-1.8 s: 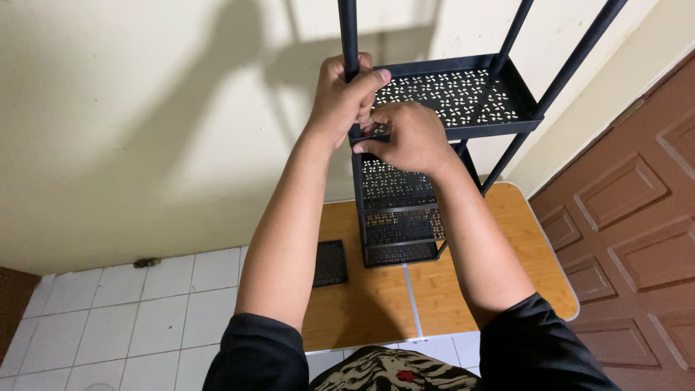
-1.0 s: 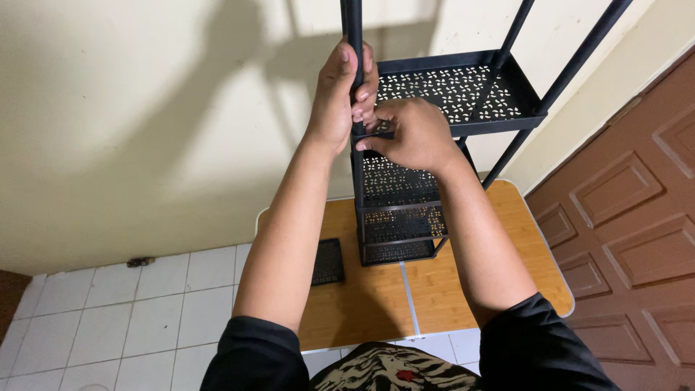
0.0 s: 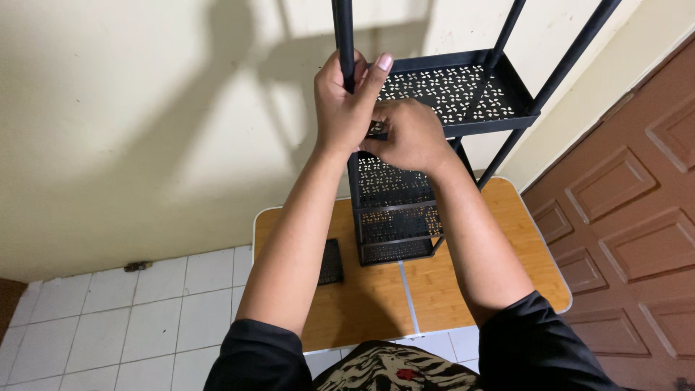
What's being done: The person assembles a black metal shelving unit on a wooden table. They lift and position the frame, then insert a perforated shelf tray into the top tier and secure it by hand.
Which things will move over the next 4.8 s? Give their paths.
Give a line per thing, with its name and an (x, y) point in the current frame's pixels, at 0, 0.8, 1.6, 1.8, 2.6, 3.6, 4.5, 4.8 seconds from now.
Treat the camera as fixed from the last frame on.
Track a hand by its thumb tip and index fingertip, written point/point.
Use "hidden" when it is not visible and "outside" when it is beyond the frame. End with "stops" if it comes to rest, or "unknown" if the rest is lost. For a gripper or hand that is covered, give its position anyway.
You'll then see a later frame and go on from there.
left hand: (385, 61)/(361, 86) (380, 78)/(357, 90) (350, 52)/(357, 77) (354, 56)/(368, 78) (379, 62)/(355, 90) (372, 84)/(341, 93) (346, 53)/(362, 58) (346, 58)/(361, 50)

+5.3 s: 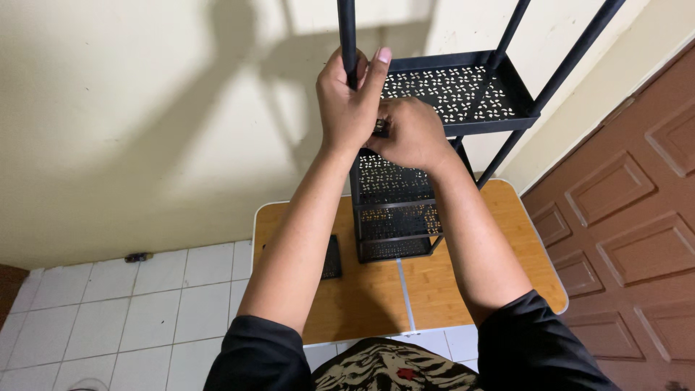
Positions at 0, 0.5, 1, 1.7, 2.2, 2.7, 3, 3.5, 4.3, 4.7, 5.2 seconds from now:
left hand: (385, 53)/(363, 82) (389, 61)/(357, 88) (385, 64)/(356, 78) (357, 55)/(366, 55) (372, 51)/(369, 62) (393, 57)/(358, 81) (394, 62)/(358, 83) (390, 72)/(355, 82) (359, 57)/(369, 49) (359, 53)/(375, 55) (348, 43)/(373, 56)

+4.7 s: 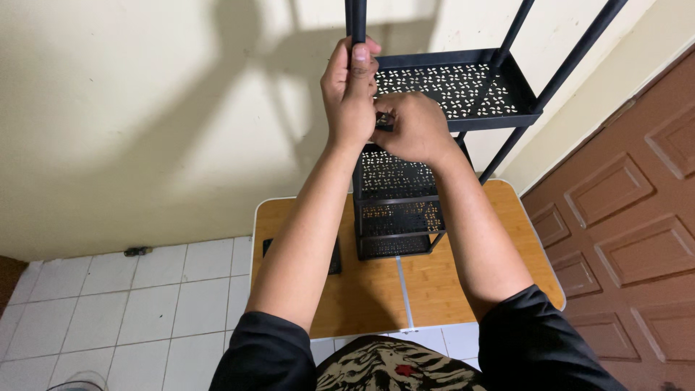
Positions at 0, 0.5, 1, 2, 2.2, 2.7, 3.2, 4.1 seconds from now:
left hand: (363, 50)/(378, 52) (352, 39)/(376, 53) (361, 45)/(361, 48) (390, 59)/(370, 74) (392, 59)/(365, 76) (380, 83)/(353, 80) (381, 69)/(355, 76) (365, 56)/(371, 62)

